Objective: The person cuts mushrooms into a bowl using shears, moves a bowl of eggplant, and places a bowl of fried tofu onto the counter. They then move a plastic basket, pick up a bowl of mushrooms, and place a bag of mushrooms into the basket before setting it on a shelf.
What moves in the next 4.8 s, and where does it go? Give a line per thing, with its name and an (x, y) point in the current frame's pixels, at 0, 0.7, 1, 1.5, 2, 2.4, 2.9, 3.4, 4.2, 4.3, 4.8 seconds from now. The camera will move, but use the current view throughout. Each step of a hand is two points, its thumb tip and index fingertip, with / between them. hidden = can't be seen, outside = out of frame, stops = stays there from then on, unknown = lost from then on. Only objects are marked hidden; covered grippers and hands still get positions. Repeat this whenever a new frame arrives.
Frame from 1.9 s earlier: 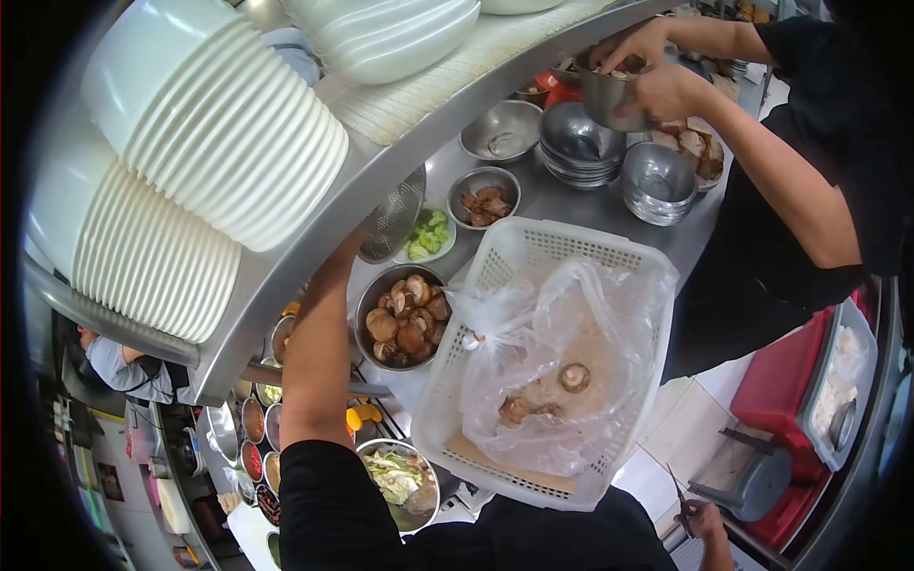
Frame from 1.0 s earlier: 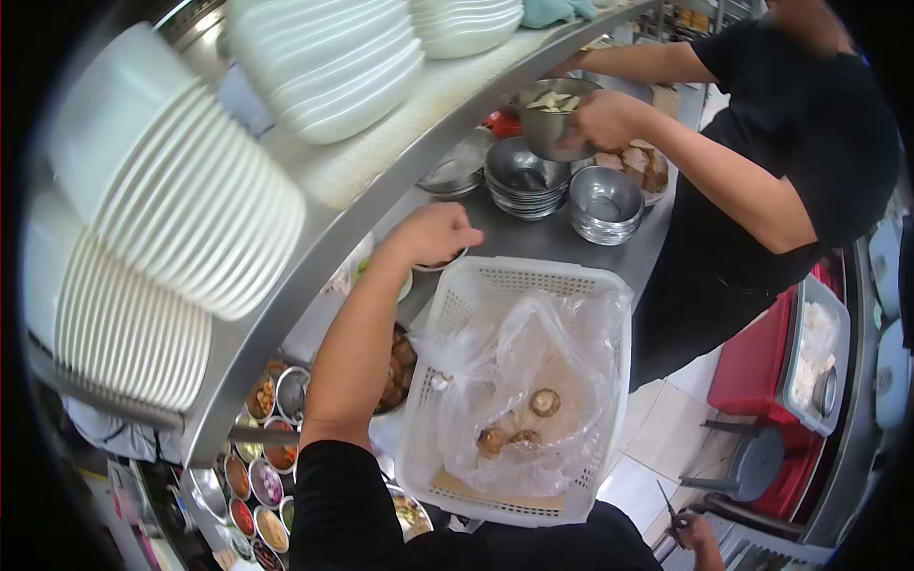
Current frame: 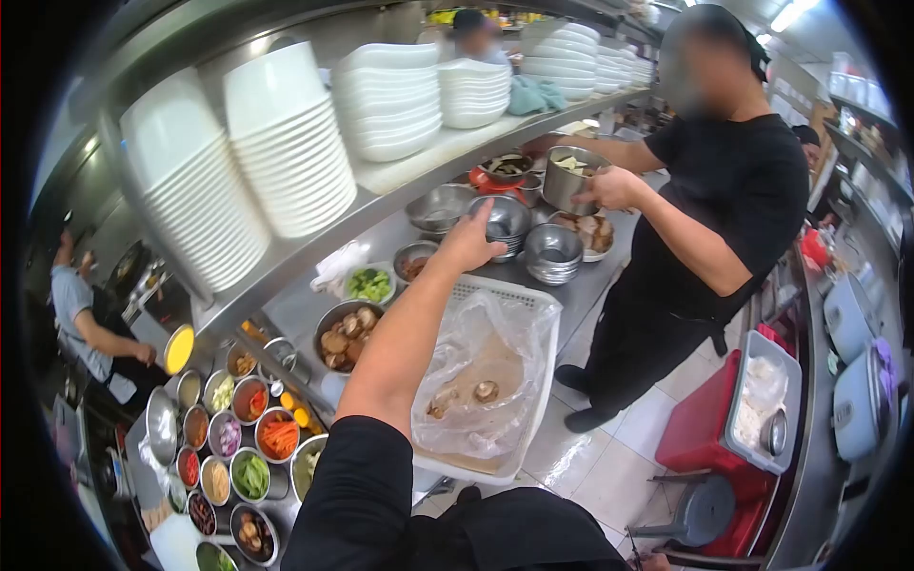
kitchen shears with black handles: (636, 554) outside outside (649, 520) (650, 489) (661, 448) (484, 508) (412, 532) (471, 463) (494, 451) (550, 398)
shiitake mushroom: (438, 408) hidden hidden hidden hidden hidden (368, 487) (339, 514) (319, 360) hidden hidden
left hand: (503, 250)/(487, 198) (594, 274)/(586, 256) (594, 288)/(587, 269) (486, 387)/(486, 384) (455, 370)/(451, 369) (463, 374)/(459, 367) (356, 496)/(353, 469) (332, 519)/(329, 500) (321, 370)/(318, 345) (332, 332)/(333, 313) (488, 392)/(485, 391)
right hand: (627, 559)/(633, 556) outside outside (641, 522)/(642, 522) (646, 498)/(651, 488) (652, 471)/(661, 443) (524, 545)/(505, 499) (446, 560)/(430, 531) (473, 508)/(469, 457) (495, 497)/(495, 446) (554, 448)/(549, 396)

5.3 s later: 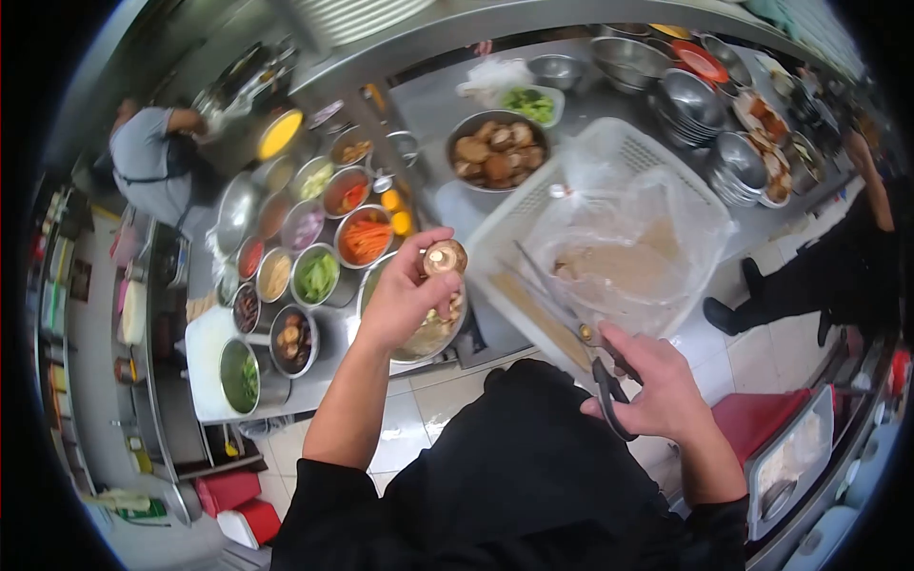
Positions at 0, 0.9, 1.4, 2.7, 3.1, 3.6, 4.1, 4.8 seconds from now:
kitchen shears with black handles: (587, 335) (481, 383) (652, 358) (559, 362) (466, 371) (515, 377) (657, 288) (738, 267)
shiitake mushroom: (444, 260) (379, 309) (474, 151) hidden hidden hidden hidden hidden
shiitake mushroom: hidden hidden hidden (466, 273) (403, 325) (405, 265) hidden hidden
left hand: (458, 275)/(450, 238) (383, 326)/(377, 287) (482, 172)/(470, 135) (441, 259)/(463, 253) (391, 316)/(400, 304) (419, 276)/(411, 247) (523, 126)/(527, 107) (605, 210)/(601, 207)
right hand: (588, 407)/(605, 327) (485, 421)/(493, 385) (630, 407)/(653, 363) (569, 425)/(590, 362) (485, 420)/(492, 371) (521, 427)/(532, 380) (638, 341)/(666, 289) (712, 312)/(740, 271)

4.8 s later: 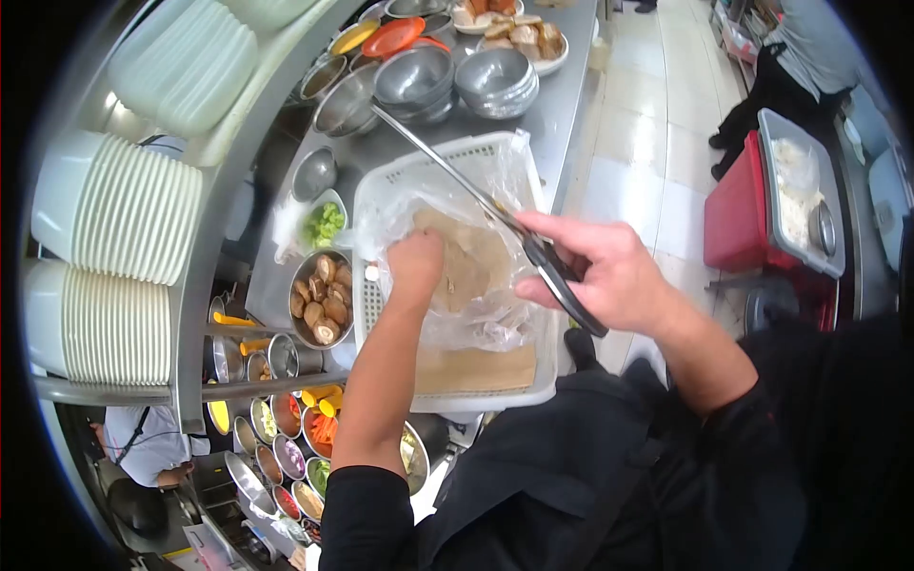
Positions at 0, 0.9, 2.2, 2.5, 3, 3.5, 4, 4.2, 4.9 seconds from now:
kitchen shears with black handles: (511, 226) (421, 406) (555, 306) (545, 294) (513, 332) (444, 446) (443, 469) (438, 480) (494, 378)
shiitake mushroom: hidden hidden hidden hidden (440, 316) (374, 438) (387, 483) (366, 483) hidden
left hand: (429, 249)/(426, 248) (357, 401)/(313, 383) (448, 308)/(449, 303) (434, 315)/(429, 314) (437, 313)/(434, 296) (352, 442)/(362, 423) (368, 482)/(379, 473) (349, 486)/(355, 472) (284, 351)/(277, 344)
right hand: (526, 297)/(521, 221) (470, 442)/(443, 390) (571, 356)/(559, 299) (567, 344)/(550, 289) (542, 390)/(519, 325) (496, 468)/(457, 433) (485, 479)/(454, 459) (478, 515)/(449, 468) (515, 419)/(495, 371)

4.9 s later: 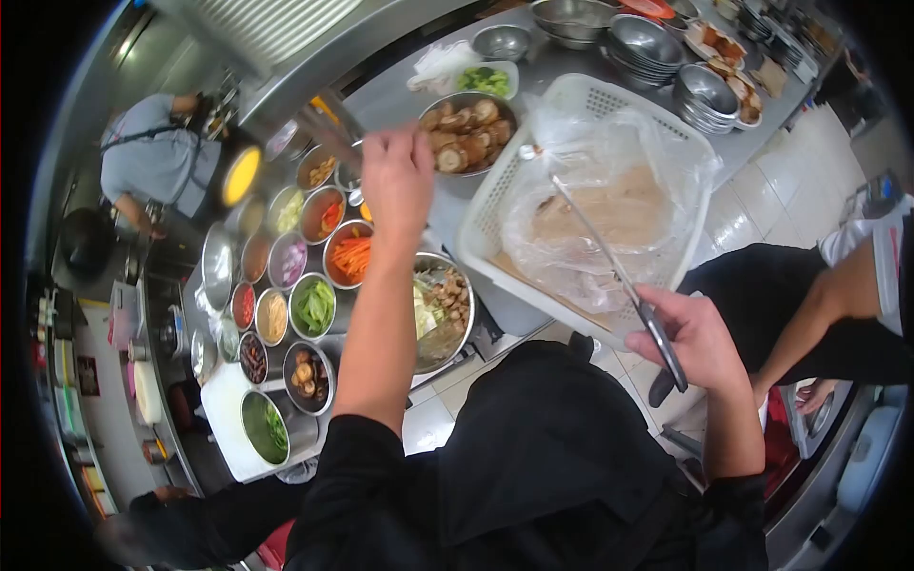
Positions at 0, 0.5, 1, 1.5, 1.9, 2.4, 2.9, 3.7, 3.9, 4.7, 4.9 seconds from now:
kitchen shears with black handles: (633, 295) (704, 256) (696, 262) (502, 327) (469, 358) (614, 302) (730, 267) (666, 269) (577, 313) (491, 361) (520, 324)
shiitake mushroom: hidden hidden (575, 203) (419, 287) (402, 334) (441, 136) hidden hidden hidden hidden hidden
shiitake mushroom: hidden hidden hidden hidden hidden hidden hidden (542, 220) (458, 267) (374, 339) (376, 325)
left hand: (426, 137)/(420, 127) (588, 216)/(582, 220) (586, 203)/(581, 196) (391, 280)/(413, 265) (382, 324)/(400, 318) (457, 154)/(443, 134) (610, 242)/(608, 219) (527, 208)/(543, 195) (427, 260)/(461, 243) (373, 335)/(373, 319) (382, 321)/(375, 308)
right hand: (629, 344)/(633, 292) (694, 300)/(699, 251) (684, 324)/(697, 254) (542, 377)/(536, 319) (506, 397)/(492, 358) (617, 355)/(627, 300) (718, 313)/(733, 262) (674, 339)/(684, 266) (615, 376)/(609, 304) (512, 393)/(495, 356) (534, 369)/(521, 317)

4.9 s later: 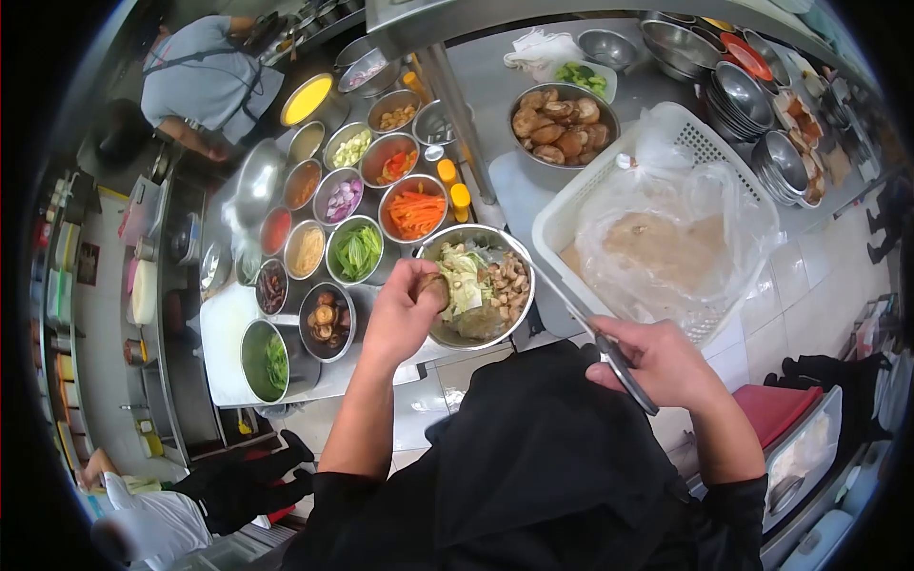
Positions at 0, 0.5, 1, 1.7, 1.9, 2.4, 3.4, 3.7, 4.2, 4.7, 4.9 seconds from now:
kitchen shears with black handles: (590, 330) (703, 269) (735, 240) (742, 282) (665, 292) (539, 340) (635, 346) (721, 333) (789, 311) (795, 280) (791, 271)
clear plastic bag: (671, 236) (671, 236) (671, 236) (671, 236) (671, 236) (671, 236) (671, 236) (671, 236) (671, 236) (737, 128) (692, 120)
shiitake mushroom: hidden hidden hidden (667, 237) (565, 238) (456, 294) (511, 214) hidden hidden hidden hidden
left hand: (440, 287)/(435, 271) (565, 154)/(576, 126) (661, 266)/(669, 267) (674, 251)/(672, 216) (541, 212)/(573, 216) (429, 269)/(472, 286) (496, 201)/(509, 183) (602, 127)/(600, 92) (651, 301)/(692, 220) (692, 153)/(720, 116) (534, 212)/(581, 140)
right hand: (593, 377)/(591, 323) (688, 321)/(704, 264) (721, 291)/(734, 248) (724, 327)/(745, 271) (667, 364)/(688, 295) (568, 398)/(563, 344) (643, 396)/(642, 343) (710, 384)/(724, 332) (770, 343)/(784, 306) (778, 314)/(800, 272) (768, 321)/(794, 270)

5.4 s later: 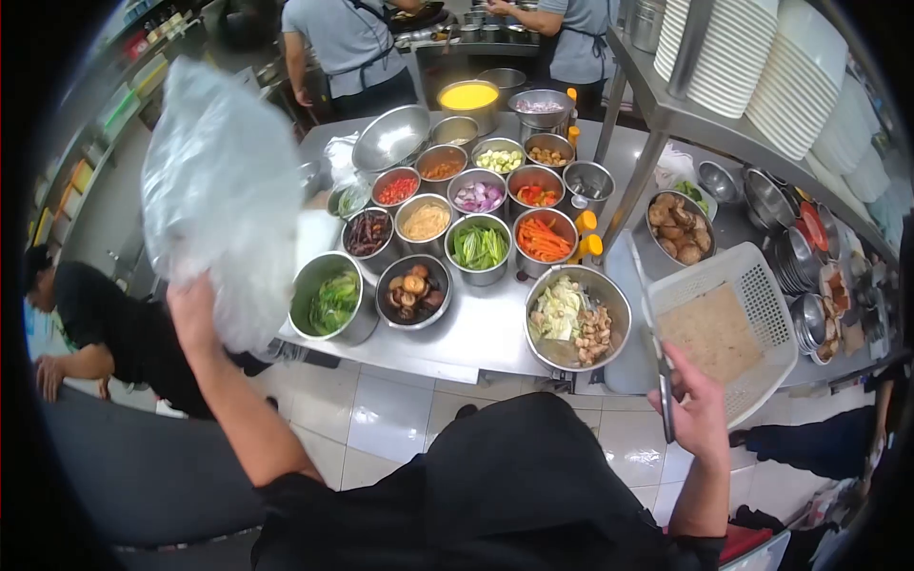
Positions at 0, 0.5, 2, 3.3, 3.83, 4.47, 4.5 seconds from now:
kitchen shears with black handles: (658, 350) (602, 194) hidden hidden hidden hidden hidden
clear plastic bag: (221, 200) (232, 225) (265, 203) hidden hidden hidden hidden
white plastic basket: (717, 333) (717, 333) (717, 333) (717, 333) (726, 354) stops
steel bowl of whole mushrooms: (678, 228) (678, 228) (678, 228) (678, 228) (679, 230) (712, 220) (711, 222)
left hand: (204, 266)/(198, 243) (216, 282)/(222, 270) (251, 218)/(251, 218) (537, 358)/(556, 319) (656, 262)/(658, 240) (705, 264)/(685, 239) (705, 267)/(684, 241)
right hand: (657, 395)/(670, 342) (604, 176)/(596, 179) (554, 248)/(594, 260) (668, 450)/(728, 446) (697, 456)/(715, 461) (707, 475)/(753, 429) (710, 474)/(754, 427)

